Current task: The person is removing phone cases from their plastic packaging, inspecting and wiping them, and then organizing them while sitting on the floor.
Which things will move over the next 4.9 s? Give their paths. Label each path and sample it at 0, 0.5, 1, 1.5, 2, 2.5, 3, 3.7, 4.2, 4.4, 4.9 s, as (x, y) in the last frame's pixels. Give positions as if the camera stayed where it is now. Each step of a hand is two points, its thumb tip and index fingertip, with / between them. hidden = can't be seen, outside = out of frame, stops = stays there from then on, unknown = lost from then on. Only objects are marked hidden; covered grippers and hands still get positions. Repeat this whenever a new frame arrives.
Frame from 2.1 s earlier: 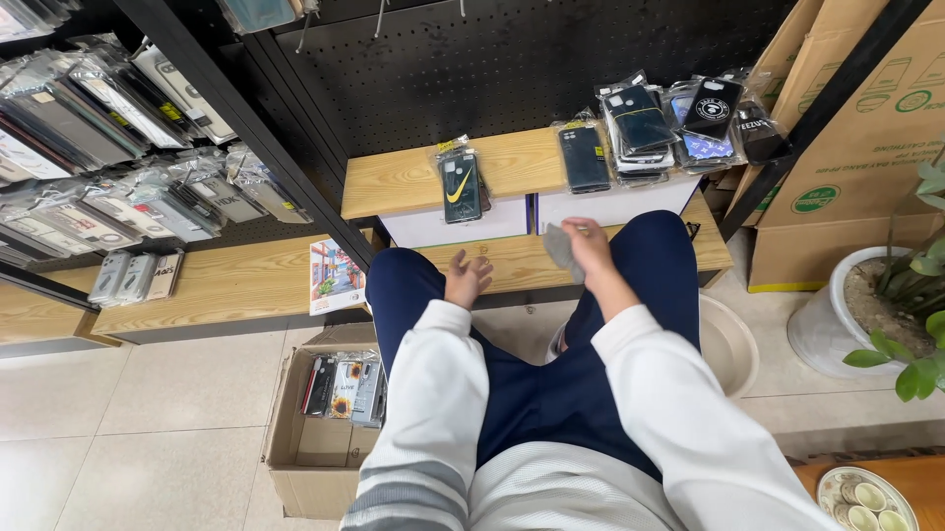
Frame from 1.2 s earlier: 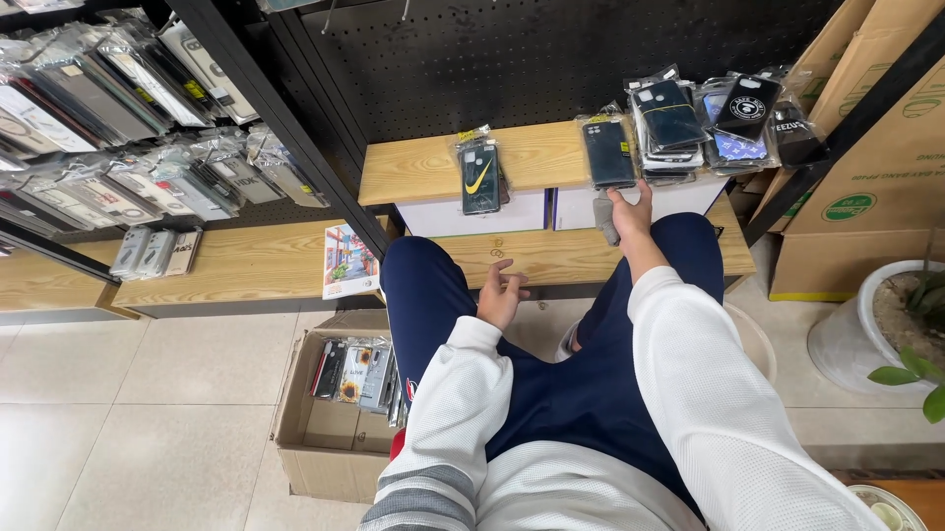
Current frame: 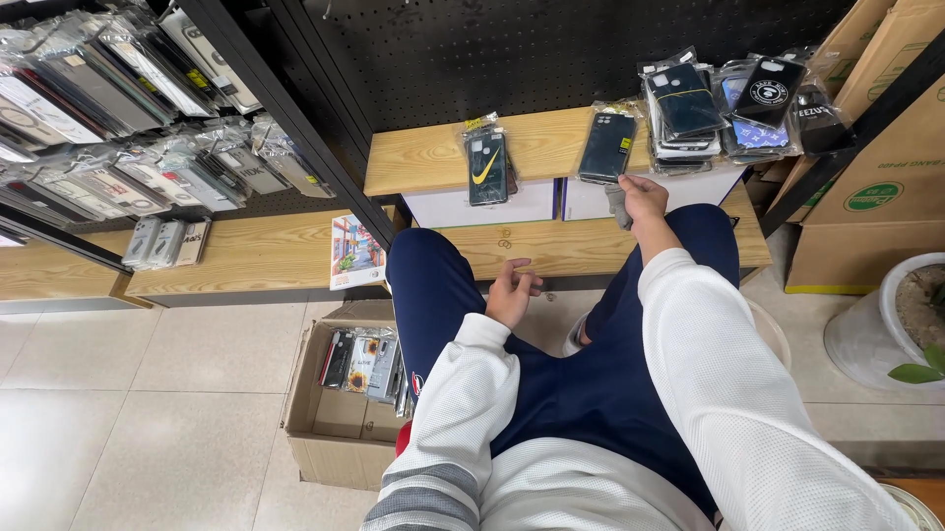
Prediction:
gray wiping cloth: (617, 204) (616, 191) (618, 199) (577, 273) (588, 248) (555, 268) (557, 275) (576, 263) (563, 274) (574, 262) (574, 261)
dark teal phone case in plastic sleeve: (608, 145) (604, 141) (607, 147) (534, 219) (503, 254) (522, 262) (528, 268) (545, 278) stops
left hand: (527, 276)/(530, 265) (528, 275)/(534, 267) (528, 270)/(538, 266) (495, 235)/(534, 239) (527, 250)/(518, 242) (506, 242)/(518, 246) (522, 235)/(536, 245) (526, 251)/(554, 263) (531, 242)/(558, 271) (531, 265)/(553, 315) (530, 262)/(558, 307)
right hand: (618, 175)/(624, 178) (628, 162)/(624, 163) (636, 171)/(637, 173) (573, 245)/(571, 238) (583, 237)/(596, 216) (540, 276)/(552, 251) (546, 273)/(544, 261) (563, 257)/(565, 247) (545, 272)/(546, 258) (559, 257)/(562, 246) (559, 260)/(562, 249)

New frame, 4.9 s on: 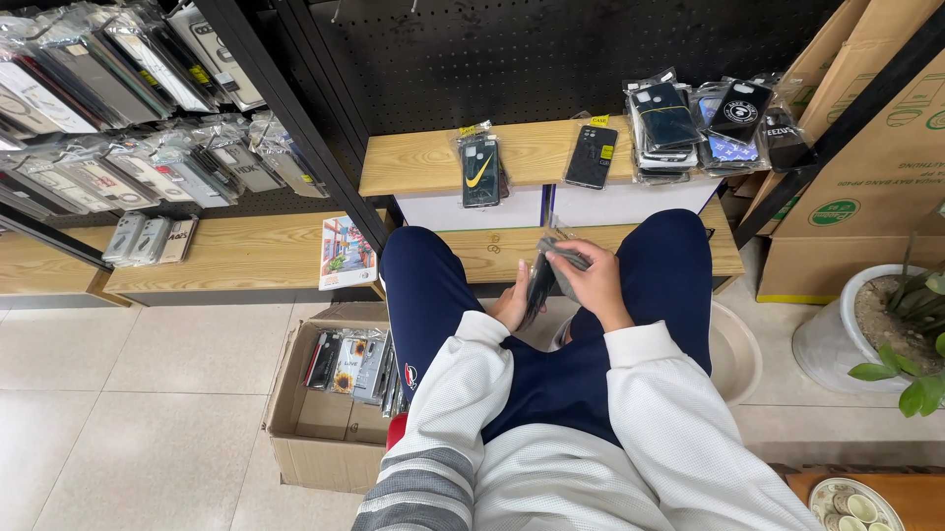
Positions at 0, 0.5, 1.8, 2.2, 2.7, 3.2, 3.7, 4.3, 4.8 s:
gray wiping cloth: (564, 258) (564, 262) (550, 273) (553, 273) (555, 270) (544, 279) (538, 290) (544, 275) (540, 279)
dark teal phone case in plastic sleeve: (539, 279) (537, 280) (511, 264) (508, 263) (515, 265) (507, 263) (510, 263) (520, 269) (520, 269)
left hand: (521, 259)/(547, 305) (516, 248)/(553, 279) (503, 251)/(504, 250) (494, 247)/(502, 250) (504, 252)/(507, 251) (487, 243)/(503, 243) (491, 246)/(506, 244) (515, 258)/(526, 259) (512, 254)/(521, 254)
right hand: (549, 258)/(552, 247) (548, 260)/(554, 249) (535, 274)/(537, 262) (538, 272)/(540, 258) (542, 269)/(544, 257) (531, 284)/(532, 270) (525, 296)/(523, 281) (529, 279)/(528, 264) (525, 286)/(524, 270)

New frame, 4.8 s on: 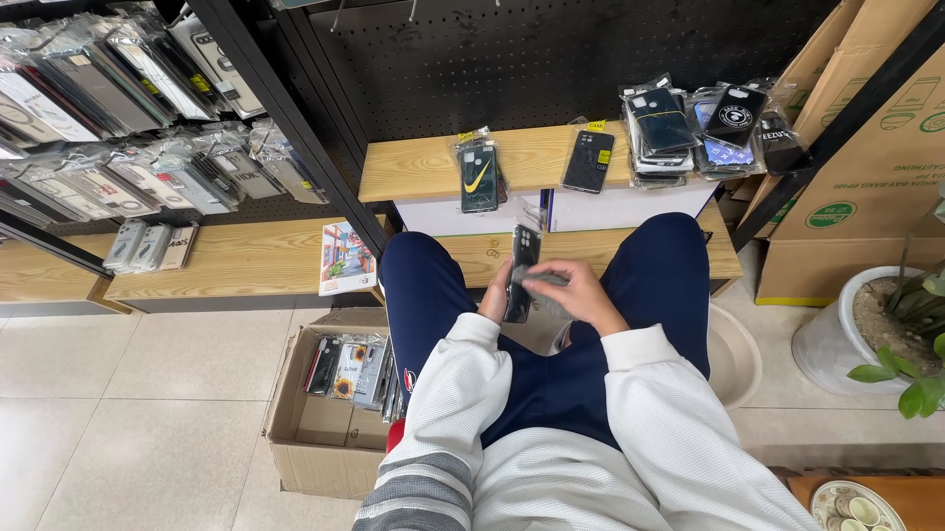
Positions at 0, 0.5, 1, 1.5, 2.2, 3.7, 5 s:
gray wiping cloth: (542, 280) (535, 296) (534, 305) (534, 307) (548, 279) (545, 285) (563, 268)
dark teal phone case in plastic sleeve: (521, 271) (514, 268) (515, 268) (506, 264) (505, 264) (492, 260) (531, 275)
left hand: (513, 256)/(523, 256) (487, 243)/(503, 241) (495, 240)/(499, 237) (473, 247)/(506, 248) (496, 253)/(508, 250) (478, 255)/(486, 250) (524, 260)/(540, 278)
right hand: (526, 287)/(525, 272) (521, 305)/(518, 292) (524, 315)/(519, 301) (523, 316)/(518, 302) (532, 283)/(533, 269) (531, 289)/(531, 276) (542, 265)/(544, 251)

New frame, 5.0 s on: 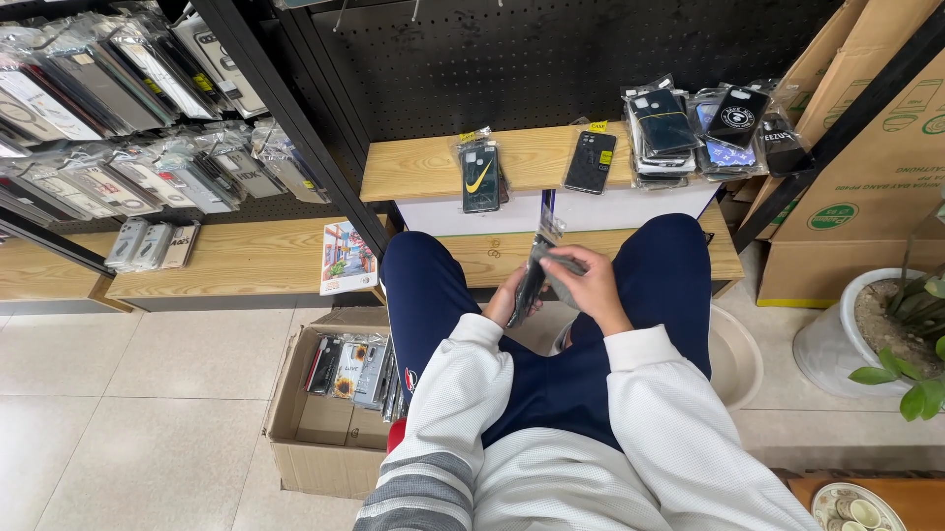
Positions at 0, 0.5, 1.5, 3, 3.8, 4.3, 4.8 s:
gray wiping cloth: (564, 268) (567, 264) (534, 308) (564, 271) (564, 266) stops
dark teal phone case in plastic sleeve: (532, 276) (533, 279) (510, 265) (523, 271) (526, 268) (539, 285) (536, 280)
left hand: (525, 260)/(540, 279) (533, 261)/(543, 281) (493, 244)/(511, 245) (499, 256)/(506, 250) (502, 251)/(522, 249) (544, 266)/(555, 275) (534, 263)/(547, 281)
right hand: (543, 266)/(545, 252) (547, 260)/(552, 248) (524, 319)/(519, 308) (544, 259)/(548, 250) stops

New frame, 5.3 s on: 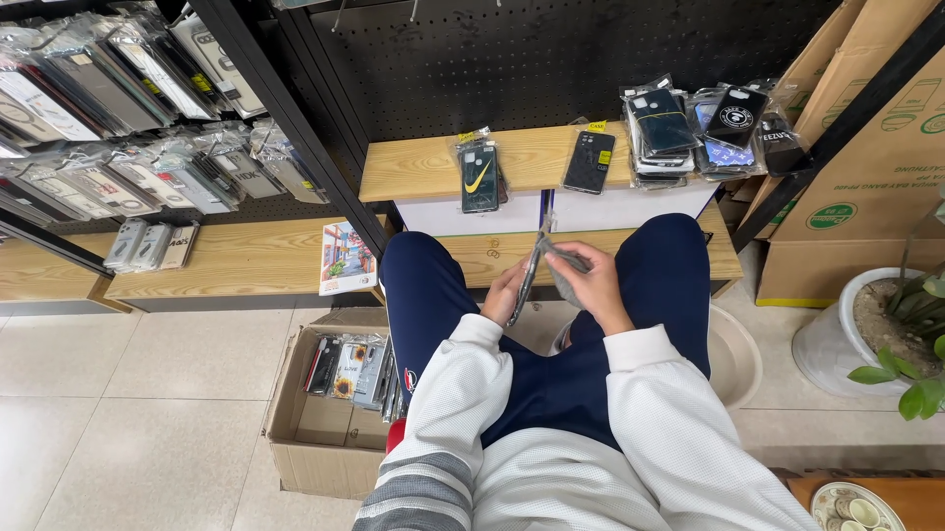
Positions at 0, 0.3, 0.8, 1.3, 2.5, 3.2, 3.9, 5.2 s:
gray wiping cloth: (565, 264) (546, 282) (544, 296) (564, 270) (582, 256) (550, 275) (540, 289) (547, 282)
dark teal phone case in plastic sleeve: (527, 277) (522, 273) (511, 267) (511, 261) (542, 274) (536, 276) (533, 273) (528, 267)
left hand: (532, 263)/(535, 255) (523, 267)/(523, 251) (511, 259)/(503, 247) (500, 254)/(494, 247) (533, 256)/(544, 260) (500, 250)/(536, 259) (486, 249)/(531, 251) (484, 247)/(519, 248)
right hand: (544, 261)/(549, 249) (528, 287)/(529, 273) (524, 302)/(520, 288) (546, 266)/(551, 254) (568, 248)/(575, 240) (535, 276)/(535, 265) (529, 293)/(524, 281) (534, 286)/(531, 273)

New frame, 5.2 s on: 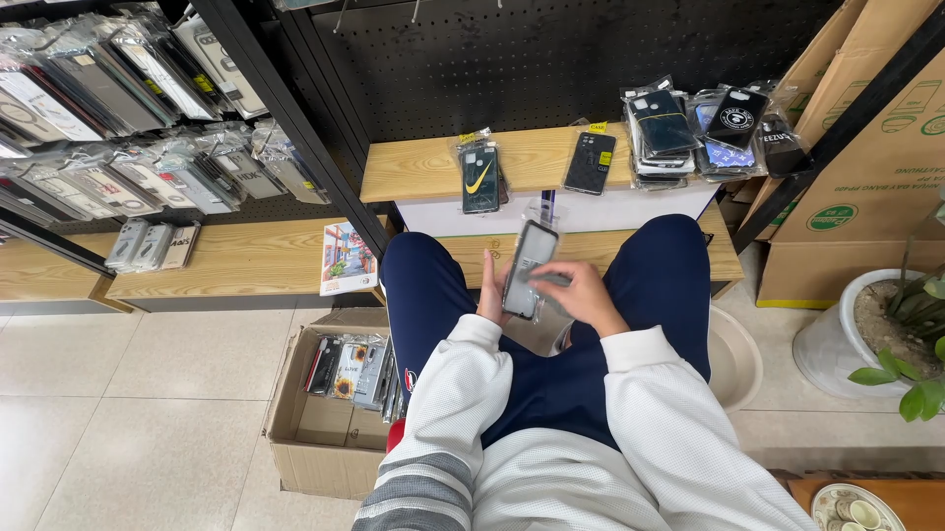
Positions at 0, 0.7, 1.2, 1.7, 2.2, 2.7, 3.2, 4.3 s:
gray wiping cloth: (548, 283) (545, 288) (562, 286) (559, 292) (577, 284) (567, 276) (567, 280) (566, 272)
dark teal phone case in plastic sleeve: (529, 268) (514, 260) (525, 265) (535, 251) (556, 248) (483, 203) (480, 177) (488, 171)
left hand: (484, 249)/(520, 250) (496, 248)/(505, 252) (506, 257)/(513, 259) (540, 263)/(528, 233) (519, 260)/(519, 260) (472, 225)/(466, 229) (480, 193)/(451, 200) (547, 297)/(539, 289)
right hand: (534, 288)/(531, 275) (532, 292)/(529, 279) (541, 276)/(544, 264) (541, 262)/(538, 266) (567, 244)/(564, 258) (567, 248)/(563, 250) (565, 254)/(562, 258) (568, 251)/(567, 244)

